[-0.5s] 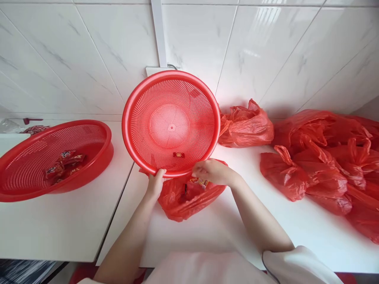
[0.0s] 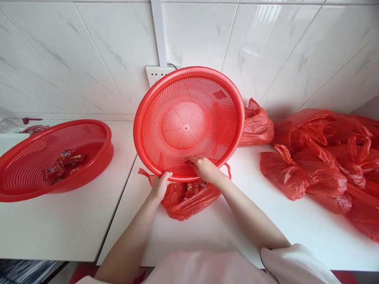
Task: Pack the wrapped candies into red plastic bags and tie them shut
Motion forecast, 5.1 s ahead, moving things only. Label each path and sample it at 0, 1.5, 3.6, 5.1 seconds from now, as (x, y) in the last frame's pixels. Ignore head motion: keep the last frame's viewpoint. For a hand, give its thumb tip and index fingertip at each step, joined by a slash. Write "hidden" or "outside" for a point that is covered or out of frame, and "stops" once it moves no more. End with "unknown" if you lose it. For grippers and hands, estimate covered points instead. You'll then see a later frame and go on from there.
red plastic colander basket: (188, 124) (175, 119) (210, 70) (3, 211)
red plastic colander basket: (52, 159) (52, 159) (69, 149) hidden
left hand: (172, 172)/(172, 173) (165, 169)/(163, 169) (106, 165)/(85, 170) unknown
right hand: (191, 163)/(183, 159) (193, 163)/(188, 158) (235, 140)/(243, 131) (93, 202)/(100, 184)

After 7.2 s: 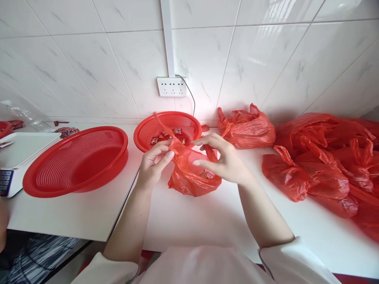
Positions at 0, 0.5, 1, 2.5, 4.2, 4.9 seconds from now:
red plastic bag: (193, 171) (194, 167) (194, 166) (197, 171) (198, 179) (189, 167)
left hand: (172, 153)/(174, 157) (189, 175)/(180, 145) (181, 156)/(182, 152) (197, 184)/(196, 167) unknown
right hand: (202, 158)/(199, 144) (196, 143)/(195, 145) (219, 135)/(227, 114) (205, 182)/(203, 163) (197, 169)/(189, 159) (204, 169)/(214, 179)

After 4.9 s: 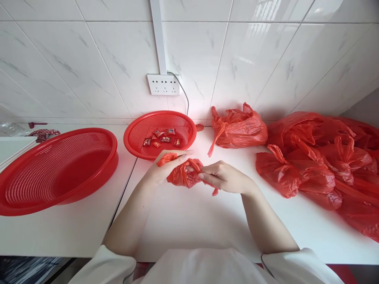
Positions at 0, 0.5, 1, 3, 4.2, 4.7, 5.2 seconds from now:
red plastic bag: (186, 173) (193, 185) (189, 174) (208, 186) (321, 157) hidden hidden
red bag of spare plastic bags: (240, 128) (240, 128) (240, 128) (240, 128) (240, 128) (237, 129) (232, 133)
left hand: (190, 156)/(194, 153) (197, 175)/(197, 170) (187, 156)/(188, 155) (184, 164)/(183, 166) (177, 158)/(176, 155) (174, 160)/(177, 155) (190, 159)/(193, 156)
right hand: (201, 174)/(212, 185) (203, 173)/(194, 151) (196, 164)/(190, 146) (220, 170)/(224, 174) (304, 137)/(300, 135) (236, 121)/(236, 119) unknown

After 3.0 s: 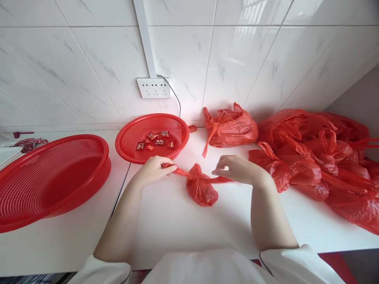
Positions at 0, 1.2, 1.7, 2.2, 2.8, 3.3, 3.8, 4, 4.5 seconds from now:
red plastic bag: (201, 188) (306, 152) hidden hidden hidden hidden hidden hidden hidden
red plastic bag: hidden hidden hidden hidden (249, 134) (291, 105) (324, 120) (282, 152) (202, 178)
red bag of spare plastic bags: (231, 128) (231, 128) (228, 129) (223, 133) (216, 140) (224, 137) (219, 131) stops
left hand: (176, 167)/(176, 169) (168, 161)/(169, 158) (166, 164)/(169, 158) (182, 162)/(184, 158) (210, 151)/(213, 145) (210, 145)/(218, 133) (203, 136)/(205, 118) (225, 154)/(237, 149) (177, 184)/(171, 185)
right hand: (212, 171)/(216, 174) (290, 134)/(286, 132) (227, 121)/(227, 119) unknown

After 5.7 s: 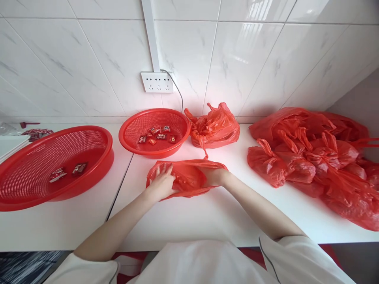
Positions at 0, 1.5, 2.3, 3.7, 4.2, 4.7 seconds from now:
red plastic colander basket: (155, 133) (155, 133) (163, 124) (171, 120) (165, 120) (165, 120)
red plastic bag: (187, 177) (179, 175) stops
left hand: (179, 189)/(173, 186) (157, 151)/(166, 156) (169, 167)/(171, 166) (171, 169)/(175, 164) (169, 166)/(172, 158) (170, 168)/(173, 160)
right hand: (199, 171)/(200, 167) (198, 147)/(193, 144) (195, 159)/(189, 150) (181, 171)/(179, 150) (182, 172)/(179, 165) (183, 171)/(177, 167)

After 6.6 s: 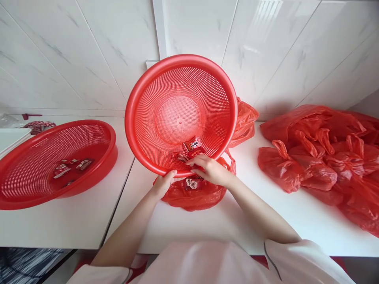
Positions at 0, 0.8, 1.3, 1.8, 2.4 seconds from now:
red plastic colander basket: (181, 115) (178, 114) (177, 114) (189, 118) (185, 117)
small orange-red wrapped candy: hidden (177, 153) (177, 153) (182, 169) hidden
right hand: (193, 171)/(186, 166) (189, 178)/(182, 161) (192, 172)/(193, 172) (189, 178)/(181, 170) (192, 171)/(190, 156)

